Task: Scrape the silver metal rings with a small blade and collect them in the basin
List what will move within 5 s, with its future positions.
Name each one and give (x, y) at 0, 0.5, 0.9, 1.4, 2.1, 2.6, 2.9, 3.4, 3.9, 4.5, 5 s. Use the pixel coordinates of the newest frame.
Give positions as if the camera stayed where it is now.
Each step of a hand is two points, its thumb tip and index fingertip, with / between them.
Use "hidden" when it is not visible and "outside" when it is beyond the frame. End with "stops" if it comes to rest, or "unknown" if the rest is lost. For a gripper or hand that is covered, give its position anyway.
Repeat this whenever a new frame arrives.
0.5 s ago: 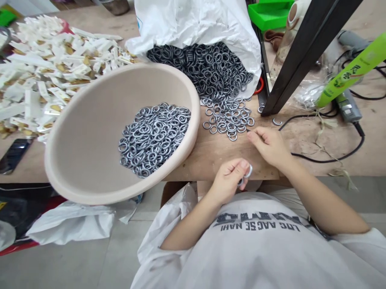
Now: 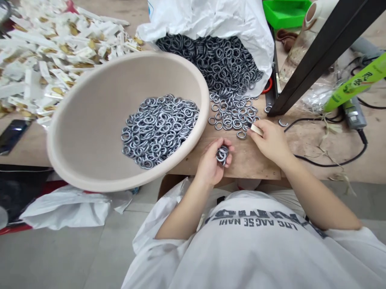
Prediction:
small blade with pale handle: (256, 129) (268, 145) (265, 144) (268, 147) (258, 154) (247, 135) (258, 145) (263, 146) (255, 153) (256, 155) hidden
bunch of silver metal rings: (222, 156) (236, 155) (244, 164) (247, 165) (244, 167) (224, 156) (241, 160) (245, 161) (240, 162) (243, 163) (189, 162)
silver metal ring: hidden (253, 147) (252, 149) (253, 149) (252, 151) (227, 148) hidden hidden hidden hidden hidden
silver metal ring: (241, 135) (241, 135) (241, 135) (241, 135) (241, 135) (239, 137) (246, 142) (253, 147) (247, 145) (250, 147) (191, 135)
left hand: (225, 137)/(228, 145) (250, 144)/(250, 154) (255, 143)/(251, 154) (254, 145)/(254, 155) (254, 148)/(249, 161) (228, 141)/(232, 140) (246, 141)/(248, 145) (250, 140)/(249, 152) (241, 139)/(245, 152) (244, 139)/(247, 154) (192, 139)/(197, 142)
right hand: (249, 131)/(250, 134) (257, 145)/(255, 146) (253, 146)/(249, 150) (253, 151)/(249, 146) (252, 154)/(264, 164) (238, 138)/(241, 140) (246, 145)/(247, 146) (250, 149)/(249, 142) (250, 157)/(254, 161) (248, 159)/(259, 167) (265, 126)/(269, 141)

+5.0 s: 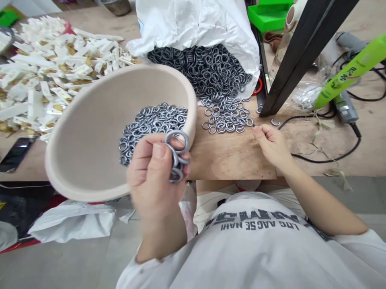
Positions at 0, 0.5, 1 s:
left hand: (176, 146)/(184, 149) (151, 127)/(148, 142) (228, 77)/(216, 71)
right hand: (255, 127)/(262, 141) (248, 134)/(251, 142) (253, 125)/(247, 127)

